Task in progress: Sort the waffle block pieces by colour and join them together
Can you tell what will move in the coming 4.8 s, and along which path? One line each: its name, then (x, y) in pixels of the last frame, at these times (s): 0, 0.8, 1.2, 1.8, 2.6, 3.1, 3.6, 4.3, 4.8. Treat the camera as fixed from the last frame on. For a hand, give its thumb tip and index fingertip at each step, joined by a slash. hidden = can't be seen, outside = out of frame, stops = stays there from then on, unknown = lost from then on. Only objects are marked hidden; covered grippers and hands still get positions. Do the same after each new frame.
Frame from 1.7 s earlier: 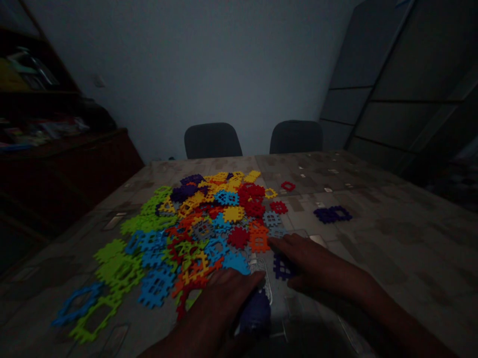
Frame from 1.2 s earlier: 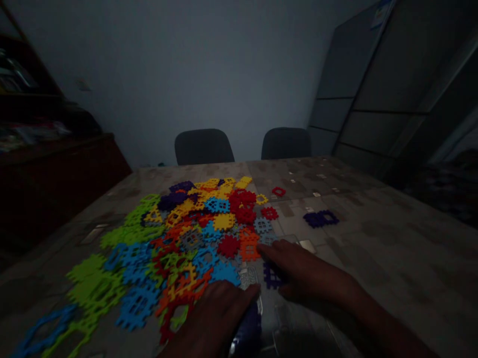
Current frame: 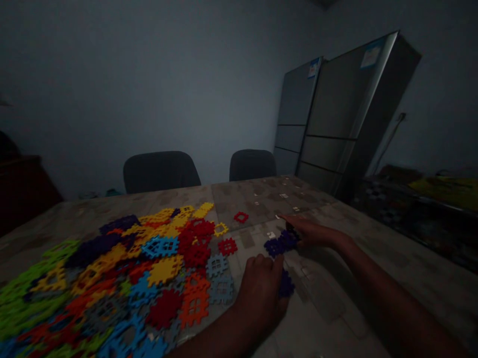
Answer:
stack of purple square waffle blocks: (284, 284) (284, 292) (290, 288) (290, 272) (290, 264) (289, 264) (285, 270) stops
purple waffle block with cutouts: (290, 237) (275, 244) stops
left hand: (282, 298)/(282, 258) (282, 313)/(284, 270) (290, 302)/(290, 264) (268, 306)/(270, 276) (281, 311)/(289, 283) (230, 316)/(241, 289) outside/(60, 330) outside outside
right hand: (299, 245)/(276, 215) (284, 253)/(255, 228) (292, 239)/(272, 216) (308, 286)/(288, 263) (301, 280)/(283, 253) (303, 277)/(284, 248) unknown

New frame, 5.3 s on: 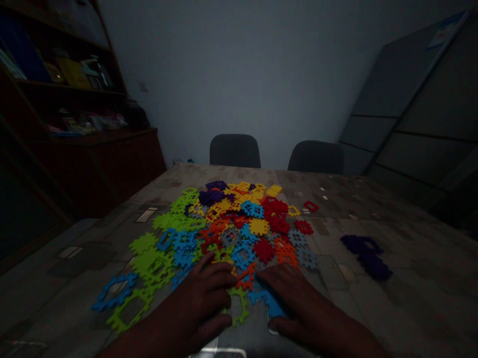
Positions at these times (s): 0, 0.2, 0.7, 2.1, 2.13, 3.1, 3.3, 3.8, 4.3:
solid blue square waffle block: (274, 303) (276, 301) (282, 299) (295, 291) (295, 291) (285, 311) (286, 311) (306, 296) (307, 303)
blue four-pane window waffle block: (243, 256) (258, 285) (259, 284) (272, 311) (273, 312) stops
left hand: (226, 313)/(230, 311) (224, 293)/(233, 298) (230, 297)/(245, 284) (253, 326)/(264, 295) (252, 324)/(267, 294) (243, 287)/(253, 287) (233, 268)/(247, 265) (269, 337)/(271, 323) (235, 267)/(251, 250)
right hand: (274, 333)/(257, 277) (277, 326)/(258, 278) (301, 322)/(268, 269) (313, 312)/(280, 260) (314, 311)/(280, 259) (309, 331)/(270, 270) (310, 336)/(269, 274) (327, 317)/(292, 265) (327, 318)/(294, 270)

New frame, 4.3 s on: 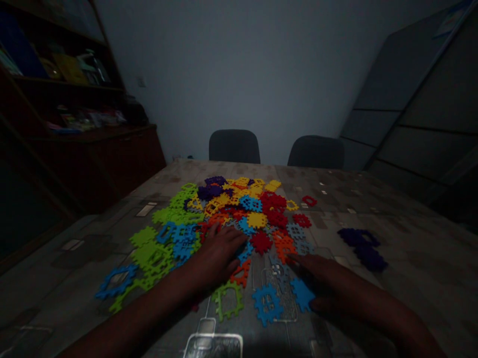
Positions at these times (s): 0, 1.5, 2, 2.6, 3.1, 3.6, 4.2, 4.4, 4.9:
blue arch-frame waffle block: (245, 250) (245, 243) (264, 294) (257, 278) (269, 326) (262, 312) stops
left hand: (233, 259)/(249, 243) (245, 255)/(252, 219) (269, 318)/(281, 260) (255, 288)/(263, 241) outside/(277, 293) (231, 251)/(241, 246) (248, 233)/(252, 216) (245, 233)/(250, 209) (235, 227)/(243, 211)
right hand: (322, 307)/(291, 262) (308, 287)/(286, 256) (306, 278)/(290, 251) (280, 334)/(256, 268) (309, 324)/(271, 269) (302, 323)/(269, 270) (295, 286)/(276, 270) (299, 278)/(281, 264) (302, 269)/(289, 259)

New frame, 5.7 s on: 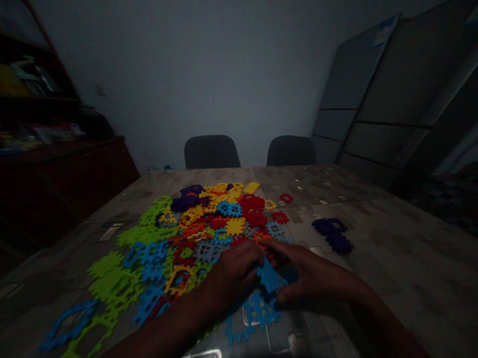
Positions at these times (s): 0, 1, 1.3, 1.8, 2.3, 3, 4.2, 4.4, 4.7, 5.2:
blue triangular waffle block: (270, 277) (293, 284) (297, 286) hidden hidden hidden hidden hidden hidden hidden
red frame waffle block: (161, 318) (161, 318) (161, 318) (165, 324) (158, 316) (148, 304) stops
blue four-pane window waffle block: (149, 304) (149, 304) (149, 304) (154, 305) (182, 310) (225, 318) (233, 316) (262, 295) (261, 311) (265, 307)
left hand: (258, 267)/(262, 272) (242, 345)/(253, 293) (227, 333)/(234, 315) (139, 323)/(164, 285) unknown
right hand: (279, 305)/(258, 242) (303, 303)/(285, 275) (306, 304)/(288, 274) (290, 296)/(278, 268) (282, 300)/(267, 276) (281, 288)/(266, 270) (242, 343)/(219, 280) (281, 308)/(247, 264) (283, 315)/(247, 290) (274, 330)/(245, 277)

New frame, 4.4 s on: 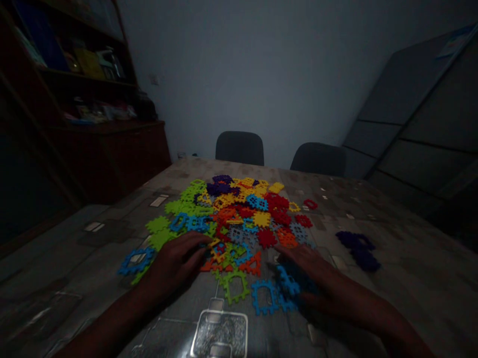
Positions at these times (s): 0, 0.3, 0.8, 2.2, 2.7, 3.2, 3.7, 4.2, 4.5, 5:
blue four-pane window waffle block: (288, 281) (285, 294) (287, 293) (288, 298) stops
blue waffle block with cutouts: hidden hidden (197, 239) (195, 239) (196, 235) (197, 235) (198, 237) (195, 237) (208, 242) (290, 287)
left hand: (206, 247)/(212, 245) (204, 246)/(210, 243) (194, 234)/(196, 231) (195, 246)/(197, 230) (194, 241)/(201, 231) (190, 232)/(194, 229) (197, 239)/(202, 235) (193, 234)/(191, 234) (203, 241)/(197, 242) (284, 295)/(289, 299)
right hand: (304, 297)/(277, 252) (305, 304)/(274, 273) (293, 315)/(271, 264) (295, 290)/(284, 261) (297, 284)/(286, 258) (297, 284)/(286, 261) (298, 284)/(286, 262) (306, 275)/(292, 255) (310, 269)/(296, 249) (313, 269)/(300, 251)

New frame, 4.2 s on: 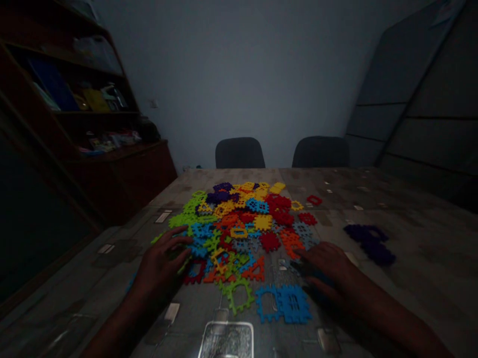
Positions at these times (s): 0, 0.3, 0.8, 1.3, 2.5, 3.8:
blue waffle block with cutouts: (196, 248) (206, 252) (293, 290) (301, 303) (297, 298) (296, 303)
left hand: (193, 246)/(192, 245) (199, 252)/(196, 253) (287, 300)/(292, 304) (304, 341)/(307, 286) (291, 313)/(298, 271) (280, 317)/(301, 272)
right hand: (311, 276)/(294, 256) (314, 269)/(298, 250) (317, 269)/(301, 251) (332, 255)/(317, 234) (329, 266)/(314, 242) (339, 319)/(313, 258)

